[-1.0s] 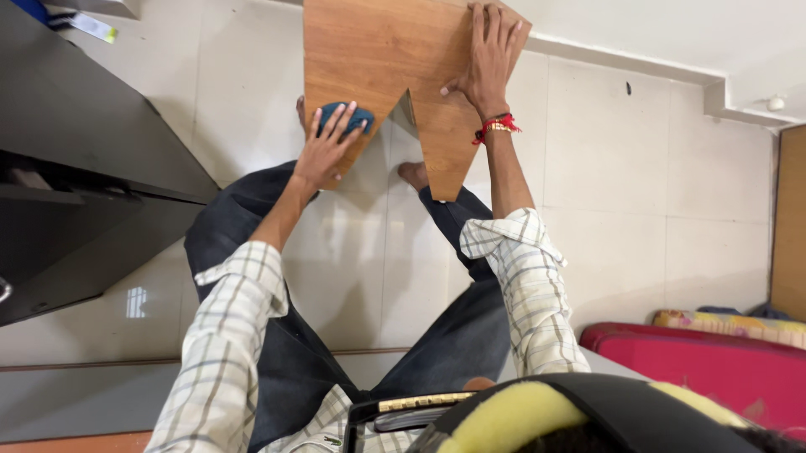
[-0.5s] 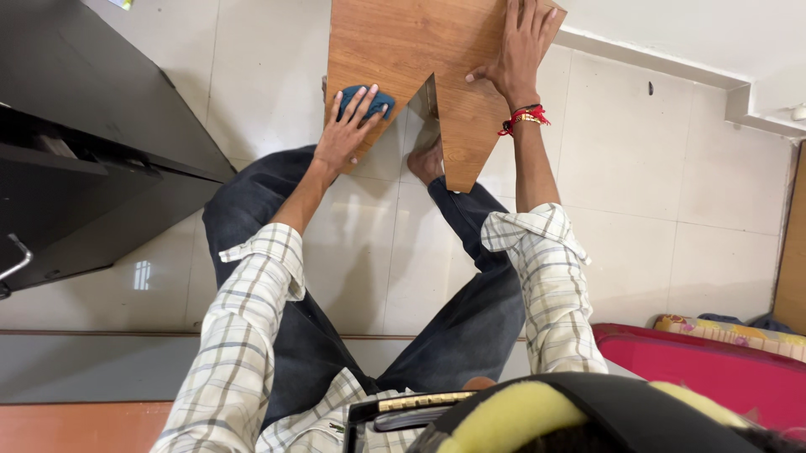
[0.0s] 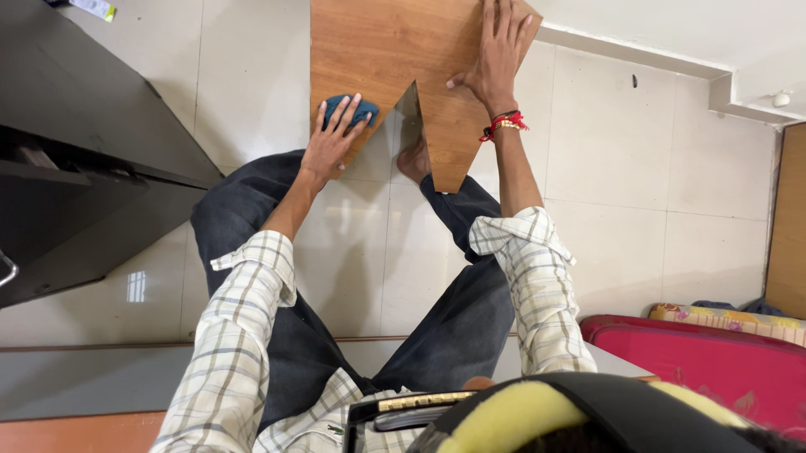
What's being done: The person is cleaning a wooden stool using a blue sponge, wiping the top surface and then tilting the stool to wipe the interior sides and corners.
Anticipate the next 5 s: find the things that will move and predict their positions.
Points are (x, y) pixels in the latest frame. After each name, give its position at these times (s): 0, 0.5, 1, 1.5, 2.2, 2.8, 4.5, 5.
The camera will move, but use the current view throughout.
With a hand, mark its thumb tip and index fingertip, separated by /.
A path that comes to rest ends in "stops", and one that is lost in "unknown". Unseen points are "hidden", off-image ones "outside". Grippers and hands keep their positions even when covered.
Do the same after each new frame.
blue sponge: (349, 112) (348, 114) (336, 129) (328, 153) (329, 148) (348, 107) (399, 2) (419, 27)
left hand: (344, 168)/(369, 115) (345, 155)/(362, 117) (332, 137)/(331, 135) (327, 154)/(323, 157) (329, 151)/(327, 147) (333, 117)/(344, 104) (378, 55)/outside (384, 48)/outside
right hand: (447, 85)/outside (447, 84)/outside (452, 73)/outside (450, 71)/outside (448, 72)/outside (444, 73)/outside (424, 17)/outside (405, 39)/(417, 19)

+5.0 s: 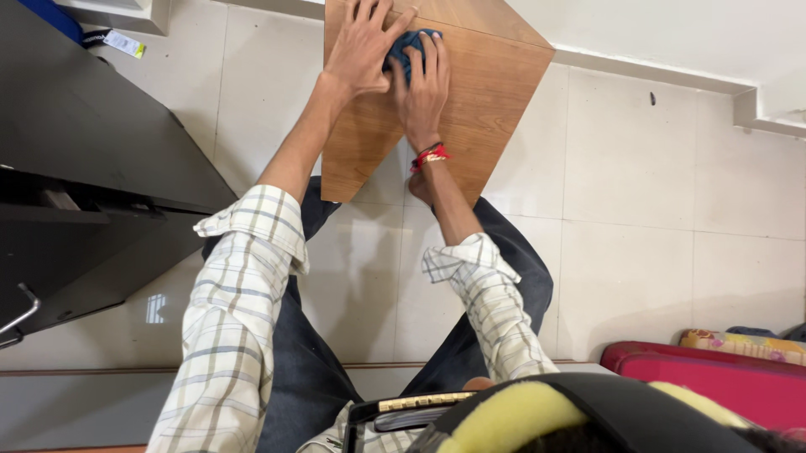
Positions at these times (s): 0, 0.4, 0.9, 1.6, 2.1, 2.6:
blue sponge: (412, 52) (450, 45) (479, 63) (509, 79) (505, 91) (484, 107)
wooden stool: (416, 93) (418, 80) (414, 80) (417, 78) (414, 79) (409, 78)
left hand: (379, 72)/(407, 7) (392, 84)/outside (385, 80)/outside (387, 80)/outside (384, 83)/outside (382, 76)/outside
right hand: (398, 64)/(409, 44) (457, 58)/(454, 36) (493, 67)/(486, 51) (513, 92)/(506, 76) (510, 103)/(502, 89) (491, 121)/(485, 106)

